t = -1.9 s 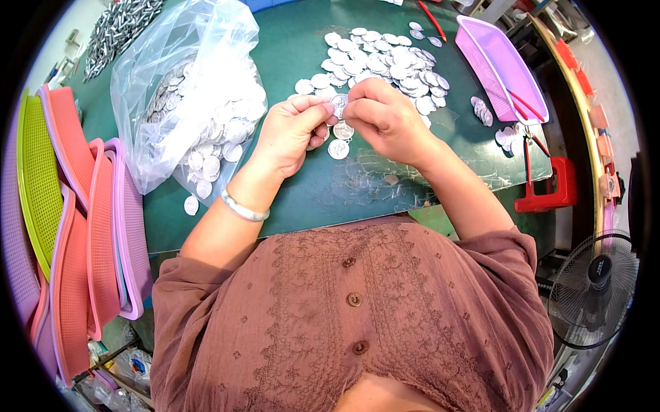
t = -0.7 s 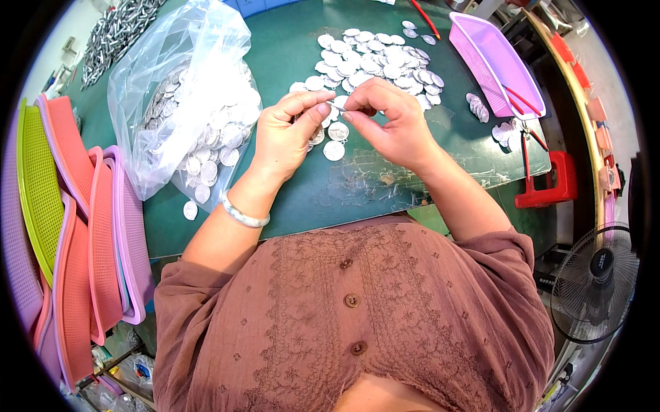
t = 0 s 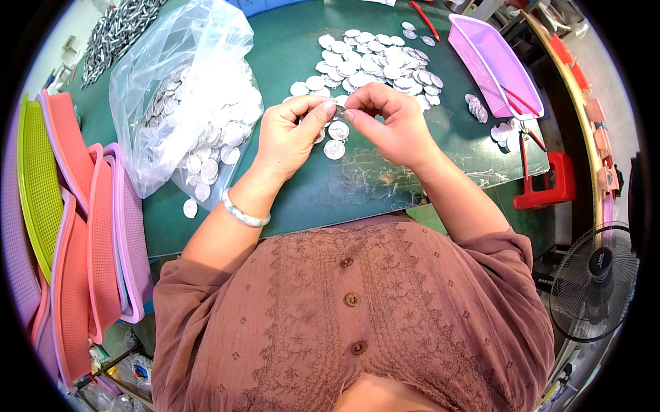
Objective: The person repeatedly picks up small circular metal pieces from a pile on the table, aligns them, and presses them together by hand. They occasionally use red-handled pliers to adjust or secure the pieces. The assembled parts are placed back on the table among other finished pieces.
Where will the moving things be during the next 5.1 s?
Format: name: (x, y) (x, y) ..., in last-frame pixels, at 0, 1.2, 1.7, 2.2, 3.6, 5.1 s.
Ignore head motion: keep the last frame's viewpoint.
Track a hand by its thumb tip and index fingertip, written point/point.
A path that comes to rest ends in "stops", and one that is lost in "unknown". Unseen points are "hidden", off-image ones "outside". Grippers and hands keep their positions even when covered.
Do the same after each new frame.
silver medallion: (339, 108) (325, 108) (305, 117) hidden hidden hidden
handful of silver medallions: (319, 134) hidden (301, 128) (309, 130) (314, 128) hidden
left hand: (330, 108)/(334, 107) (321, 106)/(325, 110) (310, 103)/(317, 101) (321, 107)/(326, 110) (320, 105)/(333, 103) (336, 117)/(340, 108)
right hand: (350, 115)/(352, 111) (354, 106)/(349, 106) (348, 108)/(351, 97) (354, 97)/(349, 99) (354, 114)/(350, 103) (356, 122)/(355, 103)

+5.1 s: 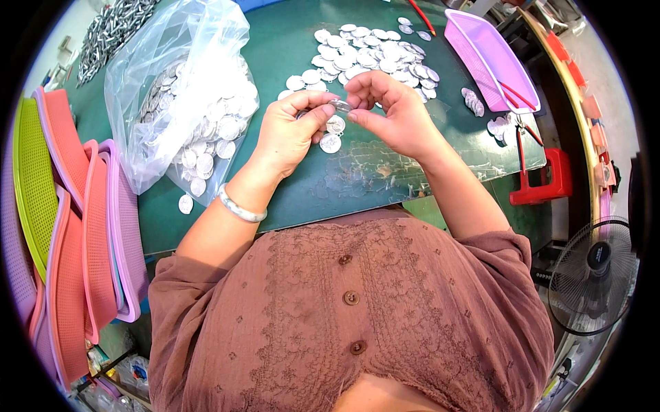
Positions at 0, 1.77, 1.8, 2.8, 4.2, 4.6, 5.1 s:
silver medallion: (335, 125) (341, 104) (340, 104) (343, 97) hidden hidden hidden
silver medallion: (330, 143) (330, 143) (330, 143) (330, 143) (331, 145) (334, 117) (339, 113)
left hand: (333, 109)/(337, 100) (334, 114)/(334, 117) (333, 113)/(333, 116) (330, 105)/(335, 96) (326, 126)/(329, 125) (326, 120)/(332, 122) (324, 115)/(337, 116)
right hand: (352, 115)/(351, 95) (353, 100)/(348, 97) (353, 100)/(348, 98) (357, 106)/(355, 96) (338, 150)/(334, 131) (350, 120)/(346, 105) (353, 120)/(349, 115)

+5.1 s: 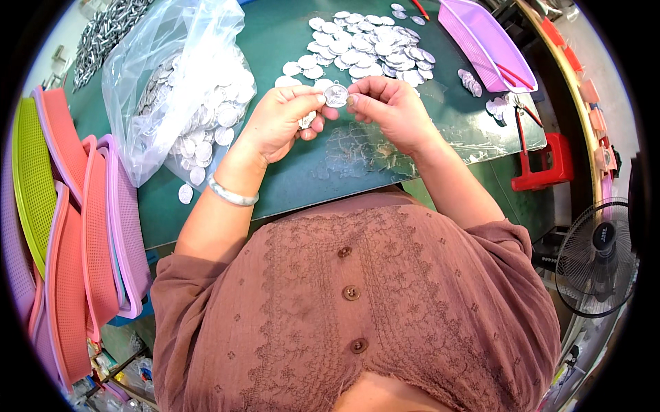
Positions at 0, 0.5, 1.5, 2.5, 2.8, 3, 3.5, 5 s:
silver medallion: (336, 96) (334, 96) (318, 101) (251, 178) (251, 178) (251, 178) (253, 178) hidden
left hand: (322, 97)/(334, 98) (317, 88)/(328, 101) (305, 83)/(332, 102) (131, 61)/(136, 52) (149, 64)/(150, 53) (147, 83)/(143, 63) (258, 198)/(251, 177) (274, 117)/(283, 115)
right hand: (351, 101)/(346, 97) (352, 99)/(346, 97) (339, 102)/(337, 94) (287, 153)/(282, 149) (300, 158)/(293, 153) (309, 160)/(301, 154) (312, 163)/(305, 156) (306, 79)/(306, 78)

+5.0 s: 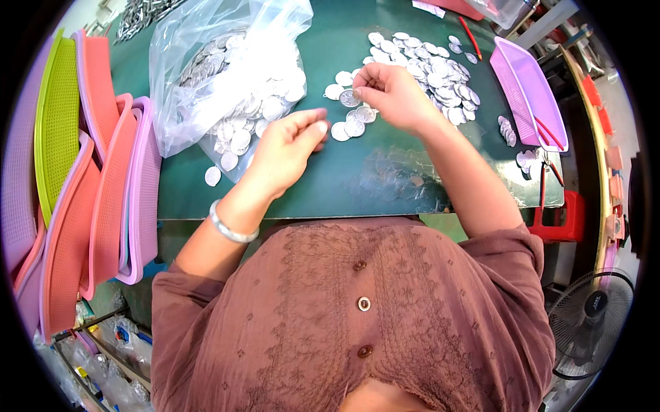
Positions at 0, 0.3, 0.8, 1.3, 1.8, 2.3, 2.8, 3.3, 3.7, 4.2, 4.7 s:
silver medallion: (351, 98) (344, 98) (342, 105) (339, 110) (337, 116) (331, 118) (333, 113) (334, 123) (334, 131) (333, 123) (319, 115)
silver medallion: (366, 113) (368, 115) (370, 117) (360, 108) (348, 107) (332, 115) (334, 110) hidden hidden hidden hidden
silver medallion: (354, 127) (354, 127) (354, 127) (354, 127) (355, 127) (355, 128) (364, 126) (357, 114) (354, 117) (350, 107) hidden
left hand: (321, 123)/(329, 122) (324, 81)/(351, 88) (319, 80)/(350, 89) (347, 108)/(353, 108) (336, 94)/(357, 99) (312, 79)/(356, 95) (332, 93)/(349, 85) (347, 110)/(351, 113) (344, 106)/(355, 118) (333, 96)/(349, 107) (323, 91)/(331, 96)
right hand: (358, 92)/(358, 91) (362, 109)/(357, 102) (376, 118)/(374, 106) (370, 110)/(363, 104) (353, 124)/(351, 104) (364, 133)/(362, 111) (369, 132)/(368, 117) (370, 115)/(362, 93) (369, 114)/(361, 109) (371, 105)/(367, 106) (359, 126)/(361, 111)

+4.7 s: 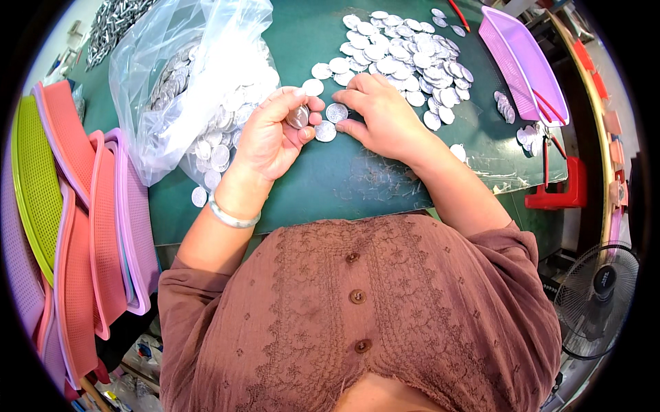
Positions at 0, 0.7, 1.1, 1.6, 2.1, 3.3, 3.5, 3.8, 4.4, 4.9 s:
silver medallion: (297, 117) (304, 125) (296, 122) (293, 119) (296, 124) (307, 128) (306, 127) (307, 124) (303, 123) (299, 125)
silver medallion: (336, 112) (334, 53) hidden hidden hidden hidden hidden hidden hidden hidden
silver medallion: (321, 71) (321, 71) (321, 71) (322, 72) (313, 94) (322, 104) (323, 105) (323, 103) hidden hidden
silver medallion: hidden (353, 98) (353, 98) (353, 98) (353, 98) (353, 98) (353, 98) (353, 98) (348, 100) (316, 96)
left hand: (298, 92)/(307, 95) (311, 109)/(319, 104) (301, 106)/(309, 98) (300, 99)/(307, 94) (301, 94)/(313, 99) (305, 96)/(330, 108) (305, 99)/(329, 104) (305, 99)/(328, 98) (312, 105)/(323, 99) (307, 99)/(315, 99)
right hand: (343, 121)/(343, 104) (340, 42)/(347, 52) outside (331, 75)/(328, 61) (336, 93)/(309, 75) (345, 77)/(339, 77) (357, 86)/(353, 69) (356, 97)/(351, 79) (352, 100)/(356, 86) (337, 113)/(338, 105)

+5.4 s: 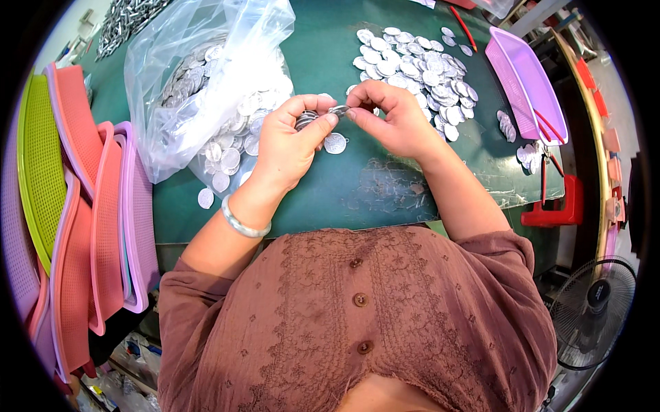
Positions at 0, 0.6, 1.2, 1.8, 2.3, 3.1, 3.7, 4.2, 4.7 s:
silver medallion: (306, 121) (311, 136) (315, 140) (316, 140) (316, 139) (316, 139) (311, 126) (316, 134) (302, 130)
silver medallion: (338, 110) (322, 125) hidden hidden hidden hidden hidden hidden hidden
silver medallion: hidden (368, 79) (341, 104) (336, 104) (335, 109) hidden hidden hidden hidden
silver medallion: hidden (368, 111) hidden hidden hidden (370, 116) (347, 114) (340, 111) hidden
left hand: (335, 119)/(333, 107) (320, 114)/(322, 113) (325, 109)/(336, 116) (330, 111)/(330, 110) (328, 111)/(329, 112) (330, 118)/(336, 114) (341, 120)/(340, 111) (324, 107)/(332, 116) (307, 95)/(313, 97)
right hand: (352, 115)/(352, 110) (373, 94)/(368, 79) (355, 109)/(354, 102) (357, 110)/(352, 105) (363, 108)/(355, 101) (377, 119)/(377, 104) (356, 123)/(365, 114) (358, 101)/(348, 96) (342, 152)/(338, 133)

